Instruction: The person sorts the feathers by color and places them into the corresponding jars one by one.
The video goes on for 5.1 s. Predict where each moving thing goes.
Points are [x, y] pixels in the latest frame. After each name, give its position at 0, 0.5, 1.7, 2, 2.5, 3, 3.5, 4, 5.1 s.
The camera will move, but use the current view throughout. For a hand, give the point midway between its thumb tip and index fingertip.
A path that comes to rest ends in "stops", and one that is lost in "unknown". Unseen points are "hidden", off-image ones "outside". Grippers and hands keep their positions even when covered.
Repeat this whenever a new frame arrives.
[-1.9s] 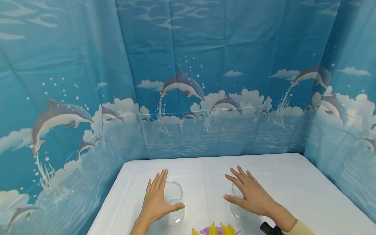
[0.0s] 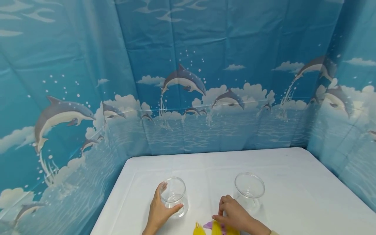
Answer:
yellow feather: [216, 229] [216, 230] [219, 231] [218, 229] [209, 219] [192, 186] [180, 177] [174, 197] [174, 197]
right hand: [222, 219] [221, 221] [218, 218] [217, 211] [209, 195] [201, 166] [192, 160] [195, 175] [203, 224]

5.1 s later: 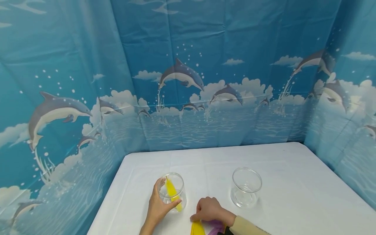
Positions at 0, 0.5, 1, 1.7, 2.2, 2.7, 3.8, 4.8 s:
yellow feather: [197, 228] [196, 228] [195, 225] [195, 219] [189, 194] [181, 174] [179, 193] [179, 193]
right hand: [201, 219] [200, 219] [199, 216] [201, 201] [201, 175] [194, 158] [205, 202] [206, 211]

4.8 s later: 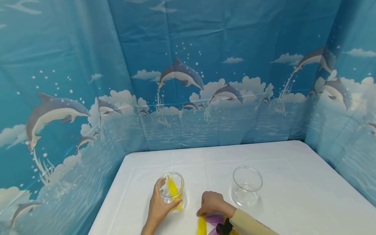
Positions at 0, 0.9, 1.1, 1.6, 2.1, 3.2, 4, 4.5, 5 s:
yellow feather: [201, 226] [202, 218] [198, 207] [177, 173] [174, 187] [174, 187] [174, 187] hidden hidden
yellow feather: hidden [193, 226] [193, 226] [193, 226] [193, 226] [193, 226] [177, 220] [176, 182] [173, 186]
right hand: [207, 211] [202, 197] [199, 181] [192, 155] [185, 171] [204, 214] [203, 211] [202, 180] [189, 180]

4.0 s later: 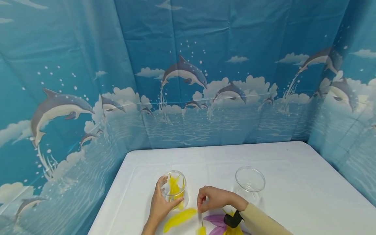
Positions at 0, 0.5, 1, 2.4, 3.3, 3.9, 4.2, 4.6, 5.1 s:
yellow feather: [179, 219] [178, 181] [175, 185] [175, 190] hidden hidden hidden hidden hidden
yellow feather: [201, 231] [201, 231] [201, 231] [202, 231] [198, 231] [186, 205] [181, 177] [175, 181] [175, 186]
right hand: [205, 210] [204, 179] [191, 179] [211, 225] [212, 224] [210, 199] [206, 176] [196, 174] [197, 174]

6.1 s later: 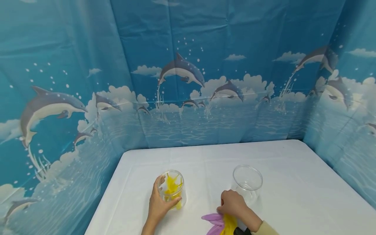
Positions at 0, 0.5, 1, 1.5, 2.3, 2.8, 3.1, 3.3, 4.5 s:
yellow feather: [227, 224] [228, 224] [223, 219] [205, 184] [171, 178] [171, 185] stops
right hand: [227, 208] [226, 209] [220, 200] [210, 171] [183, 166] [202, 172] [229, 190] [237, 208] [233, 211]

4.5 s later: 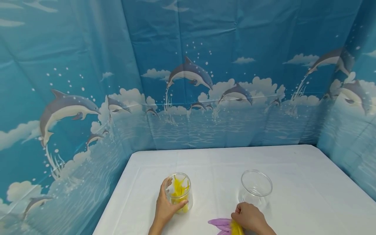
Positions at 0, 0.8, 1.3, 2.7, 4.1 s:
broad yellow feather: [236, 228] [221, 209] [194, 172] [172, 182] [172, 182]
right hand: [241, 217] [231, 185] [212, 164] [231, 186] [237, 212]

